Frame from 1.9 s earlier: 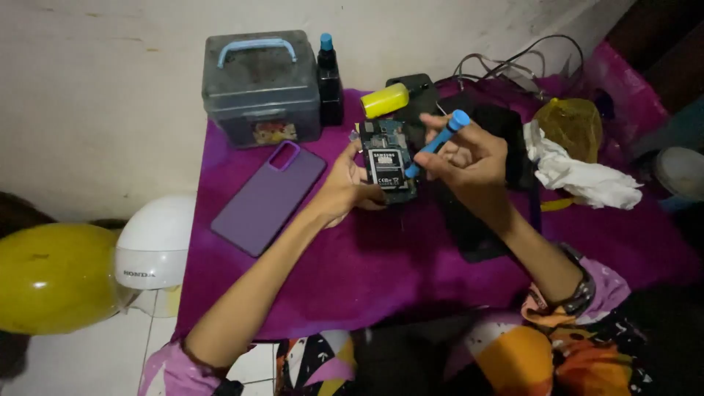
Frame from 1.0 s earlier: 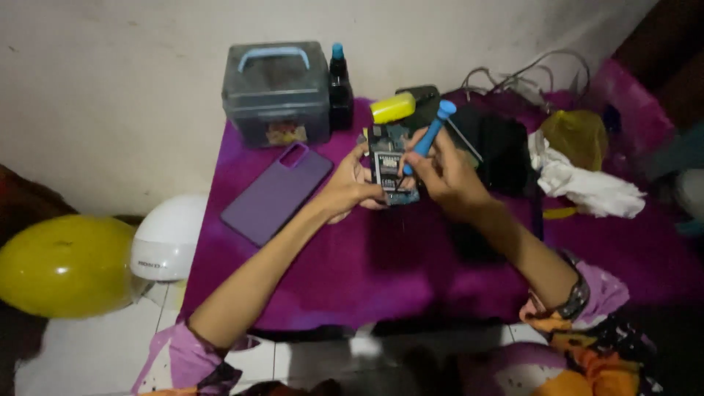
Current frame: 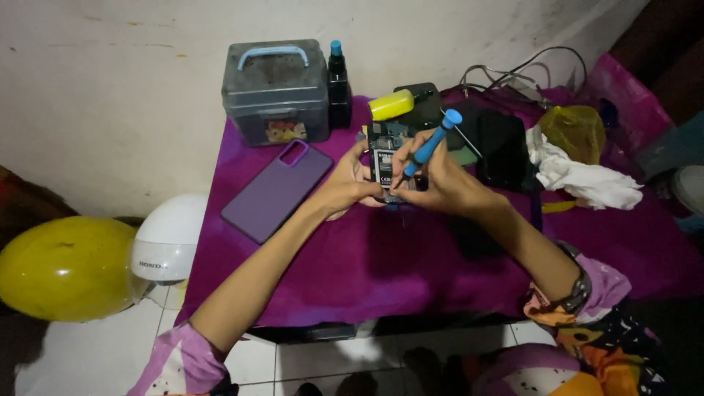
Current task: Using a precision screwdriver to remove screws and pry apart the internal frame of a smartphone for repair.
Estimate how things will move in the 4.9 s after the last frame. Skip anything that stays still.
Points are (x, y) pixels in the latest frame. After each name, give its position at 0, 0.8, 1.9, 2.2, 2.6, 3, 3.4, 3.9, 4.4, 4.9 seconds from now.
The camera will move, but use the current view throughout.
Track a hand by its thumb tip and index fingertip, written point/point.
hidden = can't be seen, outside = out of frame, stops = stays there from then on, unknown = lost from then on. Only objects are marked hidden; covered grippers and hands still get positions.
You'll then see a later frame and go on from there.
blue precision screwdriver: (429, 146) (416, 167) (430, 148) (429, 148) (426, 149) (426, 150) (427, 148) (427, 143) (432, 159) (422, 174)
left hand: (388, 195)/(385, 147) (385, 197)/(388, 151) (386, 201)/(398, 158) (386, 202)/(397, 157) stops
right hand: (391, 196)/(406, 152) (384, 202)/(386, 180) (400, 178)/(406, 157) (399, 179)/(406, 159) (397, 180)/(403, 162) (398, 184)/(403, 160) (401, 182)/(405, 160) (402, 179)/(409, 151) (403, 188)/(398, 170) (403, 198)/(401, 130)

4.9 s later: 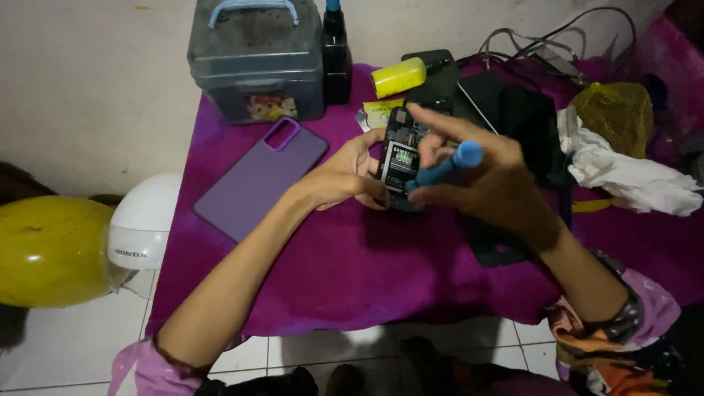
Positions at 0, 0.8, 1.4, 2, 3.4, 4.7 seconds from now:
blue precision screwdriver: (439, 171) (435, 152) (437, 146) (441, 139) (506, 124) (538, 94)
left hand: (393, 198)/(408, 137) (391, 197)/(405, 138) (389, 197)/(405, 140) (390, 198)/(403, 143) (394, 201)/(410, 145) (385, 203)/(403, 124)
right hand: (413, 200)/(414, 113) (408, 195)/(404, 159) (398, 194)/(399, 155) (398, 184)/(399, 156) (472, 178)/(493, 132) (470, 116)/(523, 90)

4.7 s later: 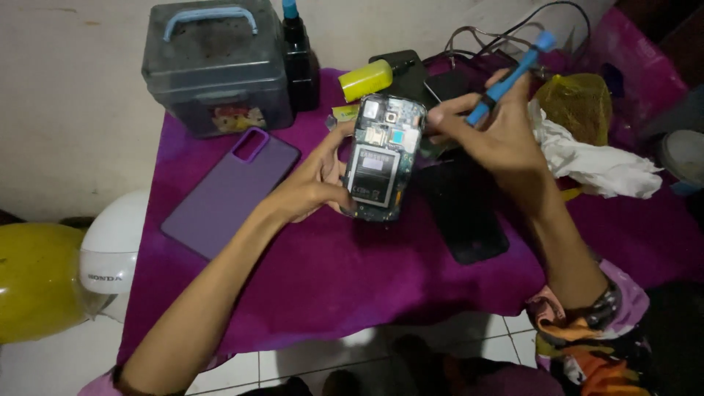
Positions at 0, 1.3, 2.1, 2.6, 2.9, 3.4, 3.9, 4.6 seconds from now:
opened Samsung smartphone: (383, 157) (387, 167) (389, 169) (389, 169) (382, 159) (365, 131) (363, 134) (366, 139)
blue precision screwdriver: (497, 90) (519, 84) (536, 78) (538, 80) (516, 81) (424, 160) (408, 195) (393, 217)
left hand: (358, 207)/(370, 126) (374, 198)/(385, 141) (375, 201)/(393, 145) (373, 200)/(389, 143) (372, 189)/(378, 129) (363, 164)/(353, 106) (362, 167)/(355, 108) (366, 169)/(352, 99)
right hand: (434, 115)/(483, 87) (473, 98)/(505, 74) (484, 92)/(520, 71) (487, 96)/(520, 73) (477, 112)/(487, 88) (397, 191)/(402, 146) (393, 209)/(384, 159) (381, 211)/(386, 196)

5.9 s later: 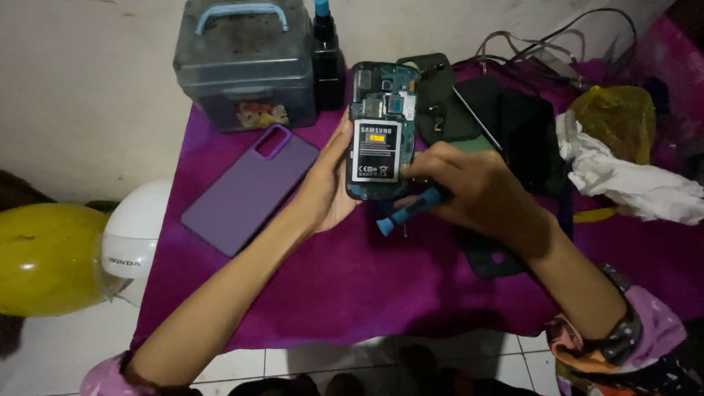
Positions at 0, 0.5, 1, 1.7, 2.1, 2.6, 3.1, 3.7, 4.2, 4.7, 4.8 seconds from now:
opened Samsung smartphone: (382, 132) (382, 141) (385, 141) (383, 139) (384, 142) (384, 148) (389, 153) (391, 154) stops
blue precision screwdriver: (416, 207) (410, 228) (406, 233) (405, 243) (403, 249) (407, 262) (502, 113) (488, 119) (487, 121) (475, 121) (478, 119)
left hand: (353, 119)/(362, 92) (346, 111)/(363, 89) (356, 118)/(371, 95) (363, 129)/(358, 82) (383, 160)/(359, 83) (393, 171)/(356, 80) (400, 181)/(377, 91) (404, 185)/(385, 94) (399, 182)/(372, 82) (402, 183)/(377, 85) (403, 182)/(381, 88)
right hand: (398, 204)/(402, 174) (393, 210)/(398, 191) (404, 204)/(400, 191) (393, 205)/(408, 204) (396, 211)/(406, 203) (394, 214)/(406, 216) (463, 119)/(459, 93) (446, 121)/(444, 114) (451, 118)/(445, 115) (431, 138)/(441, 122) (428, 141)/(440, 127)

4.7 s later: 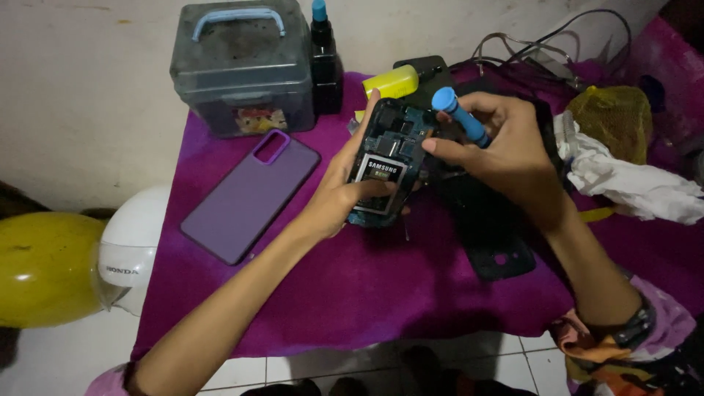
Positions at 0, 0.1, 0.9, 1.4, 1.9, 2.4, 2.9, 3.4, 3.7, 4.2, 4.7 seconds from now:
blue precision screwdriver: (469, 124) (472, 122) (464, 131) (475, 123) (479, 122) (480, 118) (483, 115) (479, 117) (477, 133) (464, 142) (463, 135)
left hand: (396, 187)/(370, 90) (398, 186)/(374, 93) (398, 190)/(380, 92) (400, 189)/(379, 95) (397, 190)/(382, 97) (395, 193)/(379, 95) (396, 190)/(377, 93) (394, 192)/(380, 95) (395, 185)/(376, 94) stops
right hand: (425, 142)/(434, 126) (422, 144)/(434, 130) (425, 156)/(437, 123) (432, 158)/(443, 131) (434, 154)/(444, 136) (437, 152)/(444, 135) (440, 154)/(443, 130) (438, 151)/(444, 133) (442, 145)/(441, 116) (441, 145)/(437, 127) (437, 140)/(436, 128)

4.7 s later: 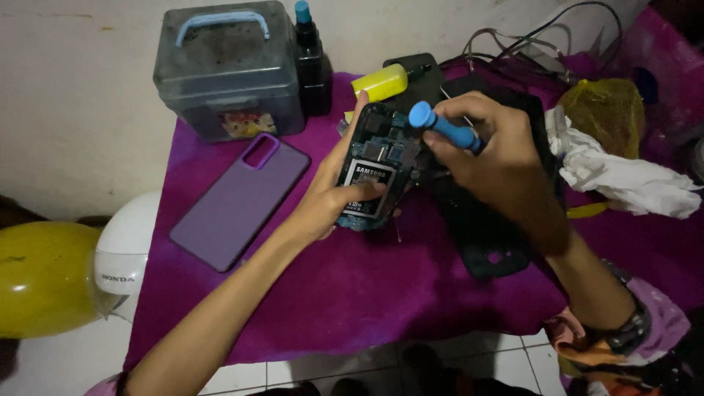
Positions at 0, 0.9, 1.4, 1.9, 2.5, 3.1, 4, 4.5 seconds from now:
blue precision screwdriver: (452, 132) (453, 102) (457, 99) (459, 104) (460, 103) (461, 104) (435, 122) (437, 121)
left hand: (384, 187)/(359, 93) (379, 192)/(361, 94) (377, 193)/(385, 125) (379, 195)/(386, 127) (379, 195)/(389, 130) (380, 196)/(390, 129) (387, 190)/(368, 97) (387, 191)/(389, 122)
right hand: (426, 139)/(424, 126) (418, 133)/(422, 126) (419, 133)/(425, 125) (421, 135)/(425, 128) (423, 138)/(426, 126) (424, 140)/(429, 128) (403, 167)/(433, 128) (407, 170)/(431, 120)

